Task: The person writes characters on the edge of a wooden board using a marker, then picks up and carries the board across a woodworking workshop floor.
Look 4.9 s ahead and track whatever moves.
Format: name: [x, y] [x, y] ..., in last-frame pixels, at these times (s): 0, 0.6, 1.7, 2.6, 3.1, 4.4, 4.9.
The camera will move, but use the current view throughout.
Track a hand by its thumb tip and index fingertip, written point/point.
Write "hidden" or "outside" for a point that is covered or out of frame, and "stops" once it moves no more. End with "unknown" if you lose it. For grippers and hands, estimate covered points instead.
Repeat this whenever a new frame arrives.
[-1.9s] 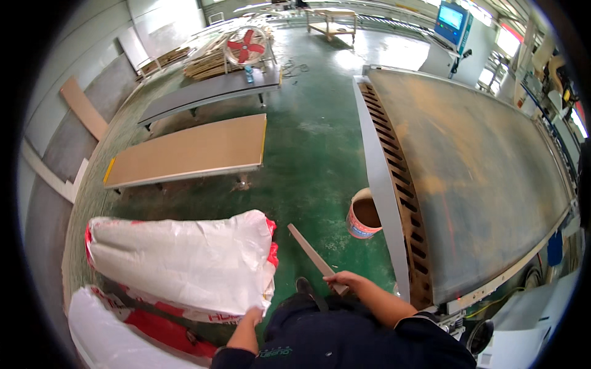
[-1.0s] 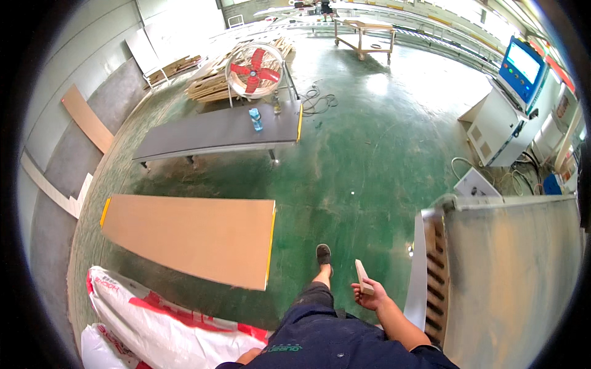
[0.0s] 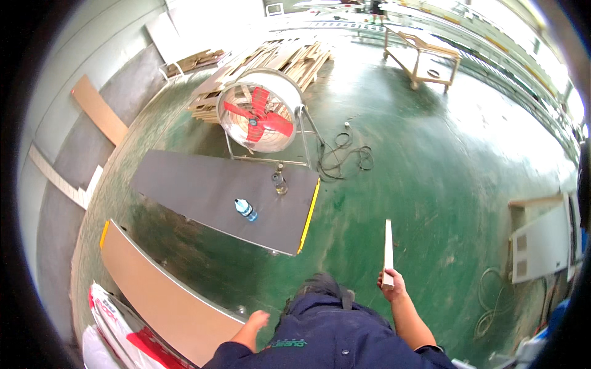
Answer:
narrow wooden strip: [389, 251] [366, 158] [278, 50] hidden hidden hidden hidden
left hand: [269, 314]/[268, 318] [291, 158]/[291, 160] [307, 210]/[309, 213] [383, 257]/[387, 258] [395, 281]/[393, 281] outside unknown
right hand: [387, 269]/[383, 270] [363, 157]/[361, 159] [346, 135]/[348, 137] [332, 166]/[332, 167] [318, 232]/[317, 234] [257, 357]/[258, 357] outside

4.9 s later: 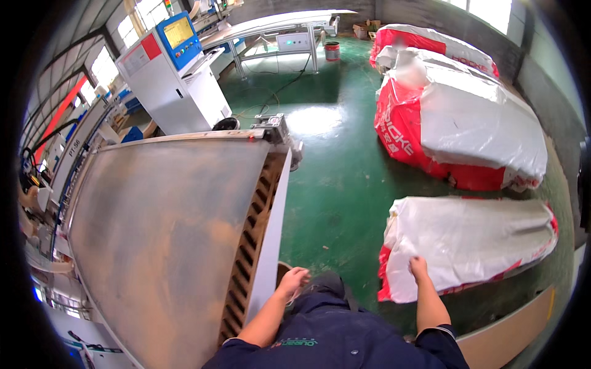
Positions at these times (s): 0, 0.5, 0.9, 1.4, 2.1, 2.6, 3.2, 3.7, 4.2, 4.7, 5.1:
large brown board with stepped edge: [282, 18] [282, 18] [282, 18] [282, 18] [282, 18] [282, 18] [282, 18] [309, 16] [316, 16] [318, 22] [322, 15]
left hand: [306, 272]/[309, 273] [346, 127]/[348, 129] [336, 115]/[333, 118] [324, 122]/[323, 124] [340, 57]/[340, 58] [341, 55]/[342, 57] [339, 25]/[339, 27] [339, 20]/[339, 22] [340, 17]/[341, 19] [334, 18]/[334, 22] [327, 18]/[327, 21]
right hand: [411, 261]/[408, 261] [413, 220]/[413, 222] [408, 183]/[406, 186] [374, 76]/[374, 77] [384, 72]/[384, 73] [362, 33]/[362, 34] [349, 17]/[348, 20] [341, 17]/[339, 18] [347, 17]/[346, 18] [359, 17]/[358, 18] [359, 17]/[358, 18]

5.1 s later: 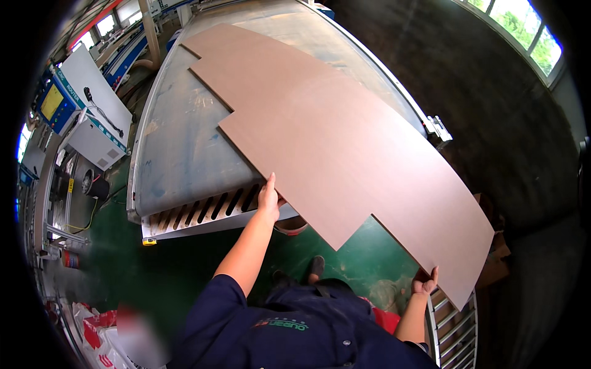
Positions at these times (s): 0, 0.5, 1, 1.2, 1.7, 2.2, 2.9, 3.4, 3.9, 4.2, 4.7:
large brown board with stepped edge: [323, 134] [315, 125] [333, 120] [335, 126] [327, 128] [334, 136] [336, 155] [345, 155] [338, 149] [336, 154] [317, 147]
left hand: [273, 174]/[281, 178] [279, 176]/[280, 178] [277, 187]/[280, 189] [283, 194]/[282, 197] [278, 192]/[280, 199] [277, 205]/[279, 213] [306, 239]/[308, 244] [299, 234]/[299, 236] [295, 225]/[299, 224] [295, 225]/[298, 225] [304, 222]/[291, 235]
right hand: [438, 267]/[435, 261] [428, 272]/[423, 276] [447, 256]/[455, 246] [450, 258]/[457, 250] [439, 259]/[448, 250] [439, 258]/[445, 250] [466, 241]/[470, 233] [469, 223]/[471, 216] [445, 147]/[448, 147] [441, 145]/[443, 153] [444, 146]/[446, 153]

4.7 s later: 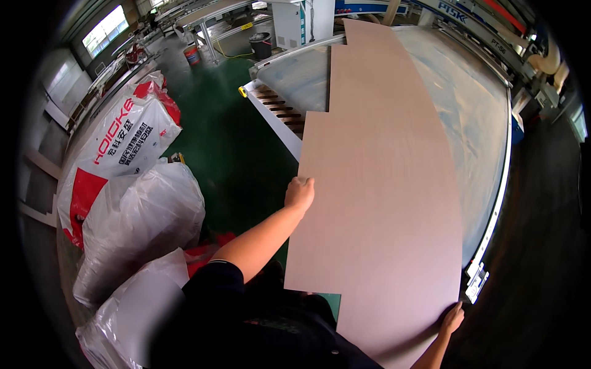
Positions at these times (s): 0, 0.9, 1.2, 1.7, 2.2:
large brown board with stepped edge: [383, 161] [389, 161] [379, 159] [376, 162] [370, 191]
left hand: [311, 179]/[298, 179] [301, 177]/[289, 184] [305, 180]/[298, 187] [309, 184]/[310, 193] [305, 185]/[306, 193]
right hand: [462, 301]/[456, 310] [499, 340]/[490, 348] unknown

